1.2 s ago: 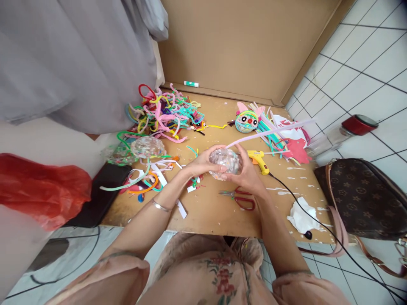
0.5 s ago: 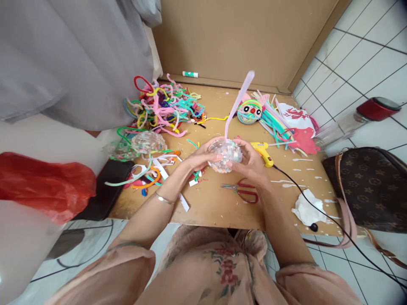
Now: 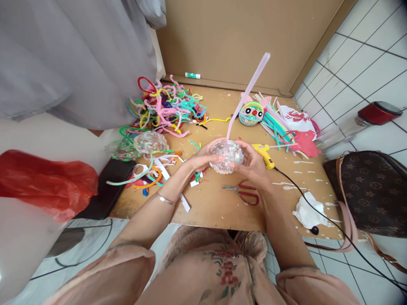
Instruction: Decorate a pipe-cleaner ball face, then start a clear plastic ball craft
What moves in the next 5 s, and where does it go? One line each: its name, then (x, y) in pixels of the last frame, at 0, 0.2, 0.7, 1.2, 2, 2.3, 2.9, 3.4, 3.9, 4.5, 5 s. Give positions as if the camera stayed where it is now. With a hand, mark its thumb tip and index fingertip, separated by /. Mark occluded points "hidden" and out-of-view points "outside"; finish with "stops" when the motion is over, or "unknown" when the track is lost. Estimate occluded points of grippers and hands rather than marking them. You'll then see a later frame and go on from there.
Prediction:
left hand: (225, 159)/(228, 141) (225, 158)/(228, 141) (224, 161)/(230, 139) (225, 164)/(228, 140) (226, 163)/(226, 140) (225, 161)/(225, 139) (223, 157)/(223, 134) stops
right hand: (227, 164)/(232, 144) (226, 165)/(232, 143) (221, 168)/(233, 143) (220, 168)/(232, 144) (216, 169)/(229, 143) (217, 167)/(228, 140) (243, 151)/(244, 143) (227, 162)/(234, 144) (225, 162)/(232, 144) (228, 161)/(232, 144) (255, 153)/(268, 153)

